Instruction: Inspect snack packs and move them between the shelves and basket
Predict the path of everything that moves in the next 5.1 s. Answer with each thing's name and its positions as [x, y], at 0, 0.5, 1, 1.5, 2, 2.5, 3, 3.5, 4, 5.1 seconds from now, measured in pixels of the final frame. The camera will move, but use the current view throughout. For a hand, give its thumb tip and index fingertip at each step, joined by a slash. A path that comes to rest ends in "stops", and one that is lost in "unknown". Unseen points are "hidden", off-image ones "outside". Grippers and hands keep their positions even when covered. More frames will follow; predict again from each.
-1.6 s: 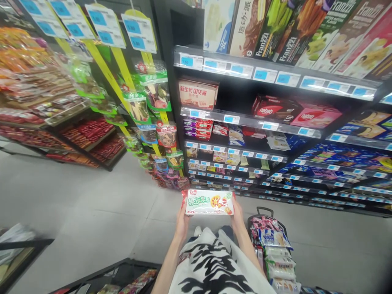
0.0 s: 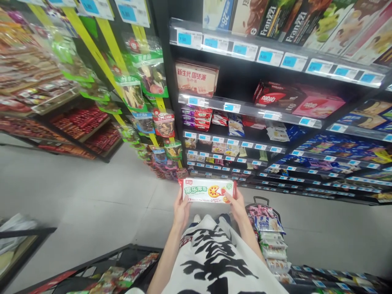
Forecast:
white fruit biscuit pack with red ends: [208, 190] [197, 196] [207, 197] [208, 197] [208, 197] [209, 197] [205, 194] [208, 192] [204, 211] [201, 192]
left hand: [188, 194]/[182, 184] [183, 200]/[169, 186] [190, 204]/[181, 185] [191, 203]/[179, 185] [191, 203]/[180, 186] [192, 203]/[182, 185] [187, 198]/[181, 187] [185, 193]/[186, 189] [199, 220]/[199, 222] [182, 183]/[189, 171]
right hand: [225, 193]/[227, 184] [218, 201]/[220, 189] [229, 200]/[230, 193] [230, 201]/[230, 193] [230, 202]/[230, 193] [231, 201]/[230, 192] [227, 202]/[229, 191] [227, 202]/[239, 191] [185, 246]/[183, 250] [226, 200]/[226, 203]

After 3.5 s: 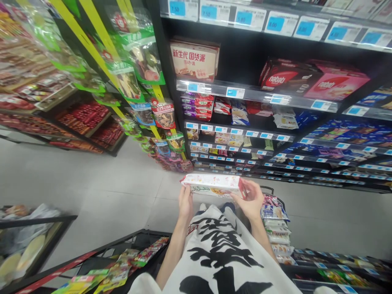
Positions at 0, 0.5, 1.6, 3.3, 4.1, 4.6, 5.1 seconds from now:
white fruit biscuit pack with red ends: [212, 184] [208, 202] [204, 183] [234, 188] [231, 188] [217, 186] [231, 183]
left hand: [188, 185]/[190, 180] [203, 210]/[204, 212] [185, 175]/[191, 163] [219, 199]/[209, 176] [214, 196]/[206, 177] [203, 177]/[205, 175] [207, 178]/[209, 178]
right hand: [231, 193]/[244, 182] [190, 236]/[188, 240] [231, 191]/[230, 194] unknown

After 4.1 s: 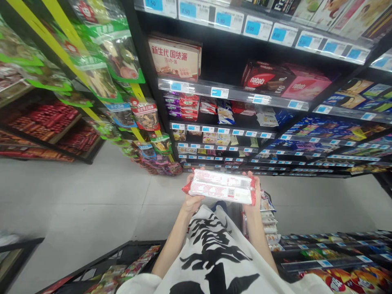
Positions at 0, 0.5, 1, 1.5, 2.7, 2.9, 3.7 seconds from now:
white fruit biscuit pack with red ends: [221, 186] [207, 186] [221, 182] [218, 182] stops
left hand: [204, 196]/[196, 178] [192, 178]/[195, 176] [197, 179]/[198, 178] [195, 180]/[193, 177] [196, 178]/[198, 181] [196, 178]/[197, 182] [190, 178]/[190, 182]
right hand: [255, 178]/[247, 177] [225, 203]/[224, 182] [238, 182]/[236, 180] [237, 180]/[231, 181] [236, 187]/[232, 187] unknown

